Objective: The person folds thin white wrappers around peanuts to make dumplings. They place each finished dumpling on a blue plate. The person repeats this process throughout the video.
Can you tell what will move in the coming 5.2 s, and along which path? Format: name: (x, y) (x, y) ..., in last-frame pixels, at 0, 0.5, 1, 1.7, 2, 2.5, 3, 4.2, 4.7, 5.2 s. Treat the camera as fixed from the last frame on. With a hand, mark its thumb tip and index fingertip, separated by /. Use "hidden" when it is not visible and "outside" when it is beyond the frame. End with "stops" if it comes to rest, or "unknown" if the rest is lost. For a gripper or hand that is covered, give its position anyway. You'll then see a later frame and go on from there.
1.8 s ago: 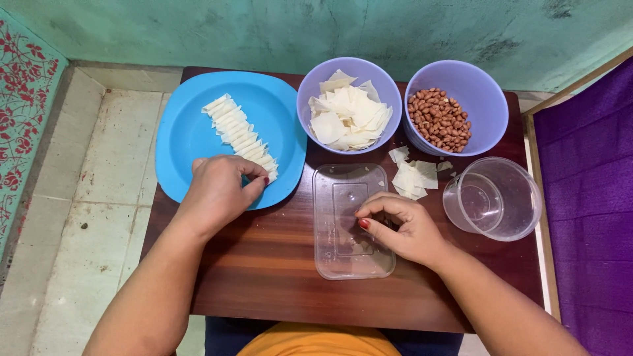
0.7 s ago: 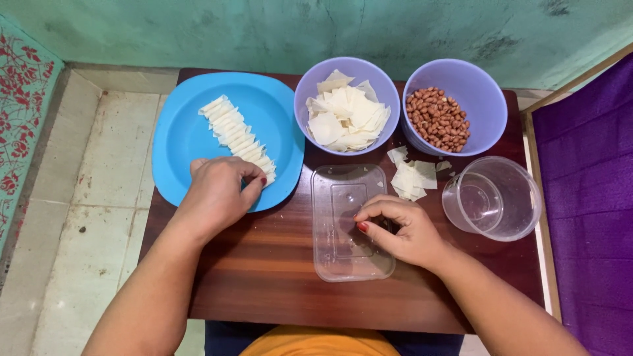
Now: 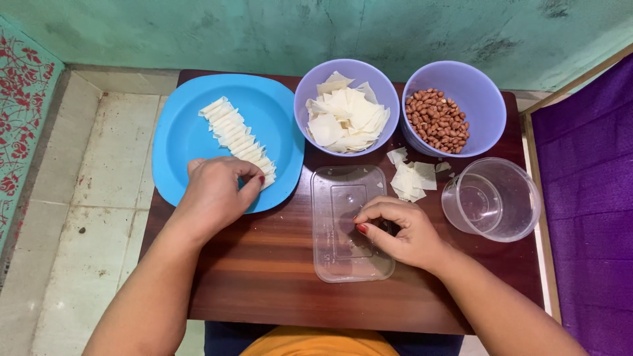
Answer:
thin white dumpling wrapper: hidden hidden hidden (354, 140) (360, 205) (352, 215) (351, 224) (346, 222) (350, 222) (352, 220)
left hand: (260, 178)/(260, 183) (266, 167)/(270, 165) (335, 122)/(338, 112) (338, 137)/(347, 129) (355, 189)/(363, 188) (346, 220)/(350, 214) (331, 220)/(337, 216) (337, 238)/(332, 234) (338, 236)/(335, 232) (340, 238)/(342, 229)
right hand: (360, 225)/(356, 224) (360, 225)/(354, 223) (362, 225)/(355, 225) (367, 217)/(360, 214) (364, 236)/(366, 193) (361, 219)/(354, 212) (374, 203)/(363, 203) (379, 206)/(359, 210) (373, 212)/(360, 213) (387, 231)/(372, 227)

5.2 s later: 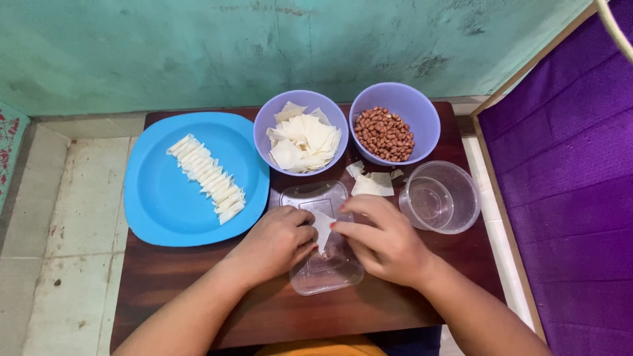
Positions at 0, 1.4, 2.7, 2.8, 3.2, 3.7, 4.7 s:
right hand: (348, 231)/(334, 229) (363, 131)/(362, 128) (329, 244)/(325, 242) (329, 250)/(324, 245) (324, 245)/(325, 242) stops

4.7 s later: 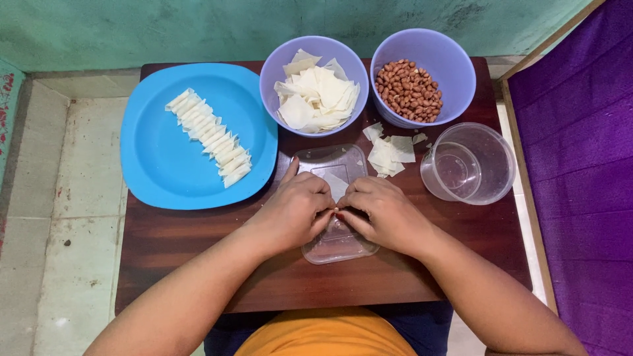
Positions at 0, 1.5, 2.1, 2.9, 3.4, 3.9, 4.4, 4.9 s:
right hand: (341, 214)/(342, 210) (342, 212)/(351, 212) (352, 205)/(348, 206) (344, 212)/(349, 209) (346, 211)/(346, 207) (357, 202)/(343, 201) (358, 201)/(341, 199) (353, 205)/(347, 196)

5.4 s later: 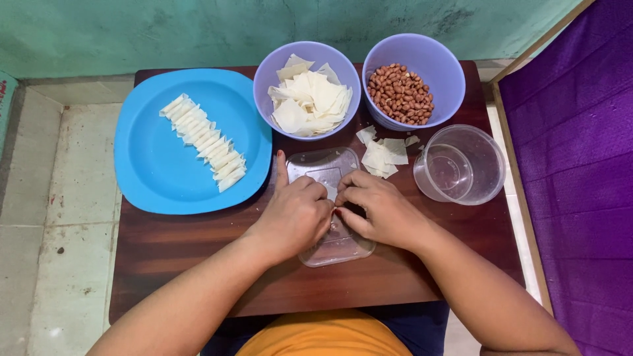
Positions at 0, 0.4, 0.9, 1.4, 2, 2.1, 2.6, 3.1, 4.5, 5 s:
thin white dumpling wrapper: (332, 196) (332, 194) (338, 205) (333, 202) (336, 206) (338, 205) (333, 202) (335, 203) (338, 206) (336, 225)
left hand: (331, 210)/(329, 207) (333, 212)/(330, 207) (333, 210)/(328, 206) (333, 210)/(328, 208) (331, 208)/(329, 204) (331, 207)/(329, 202) (332, 205)/(328, 203) (332, 203)/(329, 199) (334, 214)/(331, 213) (328, 228)/(331, 231)
right hand: (339, 211)/(342, 207) (339, 210)/(348, 209) (351, 202)/(344, 200) (339, 213)/(345, 208) (343, 213)/(340, 199) (343, 213)/(337, 200) (339, 208)/(343, 204) (341, 209)/(340, 199) (348, 202)/(335, 187) (343, 221)/(330, 214)

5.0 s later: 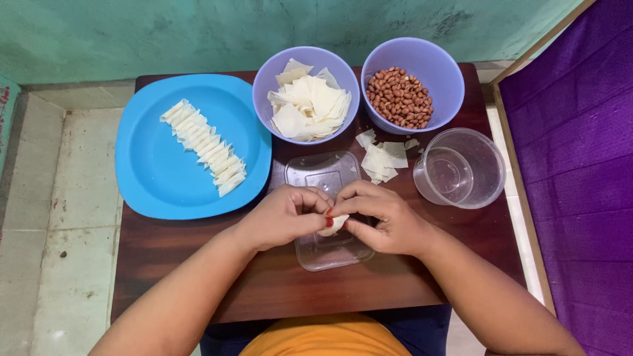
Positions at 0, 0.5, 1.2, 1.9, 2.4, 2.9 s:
thin white dumpling wrapper: (334, 224) (332, 226) (337, 222) (337, 211) (337, 205) (347, 202)
left hand: (326, 228)/(329, 230) (328, 226)/(330, 230) (333, 227)/(338, 227) (330, 220)/(334, 218) (341, 212)/(346, 198) (340, 211)/(341, 204)
right hand: (341, 221)/(329, 213) (340, 221)/(332, 217) (340, 222)/(338, 216) (338, 215)/(334, 209) (343, 205)/(341, 201) (343, 205)/(341, 203)

